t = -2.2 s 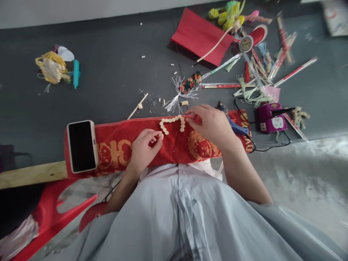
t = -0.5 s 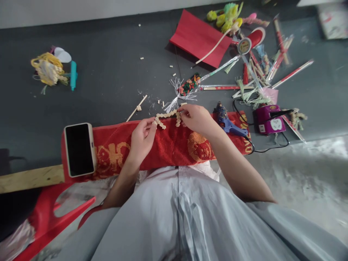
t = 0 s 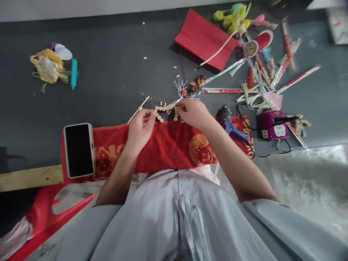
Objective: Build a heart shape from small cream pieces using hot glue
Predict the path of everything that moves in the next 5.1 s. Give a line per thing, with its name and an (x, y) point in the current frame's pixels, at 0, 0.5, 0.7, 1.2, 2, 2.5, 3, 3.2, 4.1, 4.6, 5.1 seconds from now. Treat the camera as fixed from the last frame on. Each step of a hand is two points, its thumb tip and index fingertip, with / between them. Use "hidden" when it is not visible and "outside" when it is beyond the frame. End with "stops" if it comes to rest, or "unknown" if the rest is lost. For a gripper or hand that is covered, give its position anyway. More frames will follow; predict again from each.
heart outline of cream pieces: (166, 109) (165, 101) (165, 100) (164, 100) (164, 101) (164, 101) (164, 108) (163, 109) (160, 104) (158, 96) (157, 102)
small cream piece: hidden hidden (148, 99) (149, 102) (149, 104) (149, 104) (148, 102) (148, 103) (136, 96) (138, 97) (141, 99)
floral bookmark with white tassel: (189, 89) (189, 89) (189, 89) (189, 89) (190, 85) (192, 84) (188, 85) (188, 85) (188, 84) (190, 83) (186, 83)
left hand: (155, 113)/(155, 113) (151, 102)/(151, 106) (148, 98)/(148, 101) (149, 101)/(149, 103) (150, 104)/(150, 104) (149, 103)/(150, 105) (147, 103)/(148, 104) (146, 103)/(148, 104) (136, 93)/(138, 97) (138, 95)/(139, 98) (141, 98)/(142, 101)
right hand: (180, 109)/(175, 109) (183, 103)/(178, 99) (175, 111)/(170, 107) (165, 120)/(160, 115) (173, 102)/(168, 99) (169, 103)/(165, 101) (171, 108)/(167, 109) (170, 109)/(167, 111) (165, 103)/(162, 106) (164, 96)/(161, 99) (163, 103)/(160, 105)

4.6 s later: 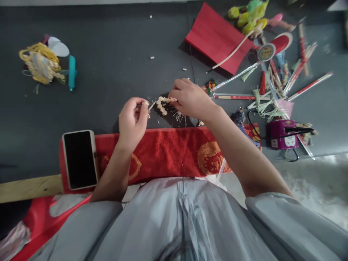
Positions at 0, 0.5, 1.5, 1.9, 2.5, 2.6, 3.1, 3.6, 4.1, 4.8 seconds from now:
heart outline of cream pieces: (167, 102) (166, 109) (168, 111) (168, 111) (169, 110) (169, 110) (170, 110) stops
small cream piece: (146, 104) (149, 106) (150, 105) (152, 106) (153, 107) (154, 108) (155, 109) (154, 109) (155, 110) (156, 111)
floral bookmark with white tassel: (204, 90) (201, 90) (201, 80) (204, 77) stops
left hand: (147, 102)/(147, 105) (150, 105)/(150, 107) (150, 106)/(150, 108) (152, 108)/(152, 109) (155, 111)/(156, 111) (156, 111)/(157, 111) (155, 110)/(156, 110) (155, 109)/(155, 109) (156, 110)/(155, 110) (157, 113)/(157, 112)
right hand: (173, 101)/(168, 104) (172, 109)/(168, 110) (210, 77)/(206, 74) (195, 95)/(189, 89) (181, 108)/(179, 107) (182, 107)/(179, 107) (182, 114)/(179, 114) (173, 131)/(170, 127) (191, 121)/(189, 104) (188, 121)/(182, 103)

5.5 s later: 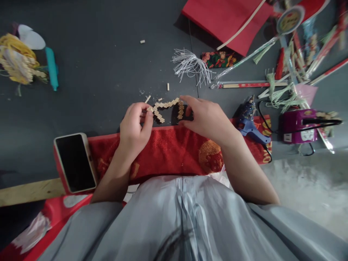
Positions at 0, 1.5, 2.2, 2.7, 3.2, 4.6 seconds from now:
small cream piece: (150, 109) hidden (170, 137) (167, 128) (165, 128) (164, 122)
left hand: (149, 112)/(150, 109) (157, 122)/(156, 120) (166, 138)/(168, 136) (148, 131)/(154, 128) (149, 130)/(149, 135) (158, 123)/(163, 117)
right hand: (185, 121)/(180, 99) (189, 119)/(184, 106) (168, 139)/(167, 137) (167, 130)/(166, 129) (169, 131)/(167, 130) (169, 127)/(166, 123)

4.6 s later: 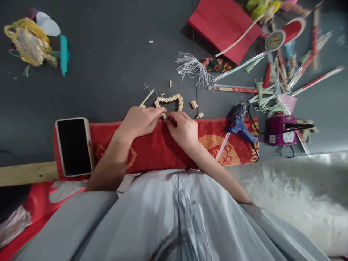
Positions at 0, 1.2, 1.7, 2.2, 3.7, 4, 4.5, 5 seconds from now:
left hand: (159, 115)/(163, 111) (151, 117)/(156, 119) (152, 117)/(163, 114) (152, 118)/(162, 115) (151, 117)/(159, 116) (143, 107)/(151, 100) (145, 109)/(154, 101) (145, 109)/(155, 102)

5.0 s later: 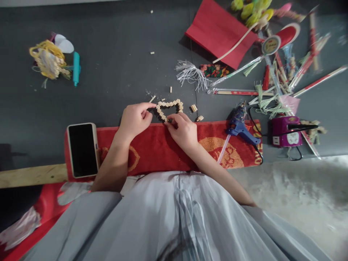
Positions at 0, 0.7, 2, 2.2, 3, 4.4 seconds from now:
small cream piece: (166, 120) (167, 121) (186, 131) (186, 130) (187, 131) (190, 135)
blue hot glue gun: (239, 125) (239, 125) (239, 125) (239, 123) hidden (243, 142)
left hand: (147, 114)/(156, 107) (148, 114)/(156, 106) (187, 135)/(184, 133) (188, 131)/(182, 132) (186, 136)/(184, 133) (187, 141)/(183, 136)
right hand: (168, 122)/(167, 120) (170, 123)/(168, 121) (194, 140)/(193, 135) (243, 130)/(244, 123) unknown

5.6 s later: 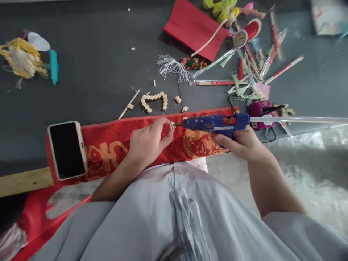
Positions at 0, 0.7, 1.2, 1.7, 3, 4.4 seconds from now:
small cream piece: (172, 125) (172, 125) (169, 123) (165, 121) (153, 114) (153, 113)
blue hot glue gun: (220, 124) (220, 124) (237, 108) (215, 101) stops
left hand: (169, 130)/(166, 126) (170, 129)/(165, 126) (167, 127)/(164, 123) (166, 124)/(162, 126) (142, 112)/(149, 103) (146, 111)/(153, 109)
right hand: (211, 136)/(221, 144) (212, 137)/(219, 144) (226, 119)/(229, 110) (219, 111)/(223, 98) (155, 117)/(155, 116) (157, 115)/(153, 114)

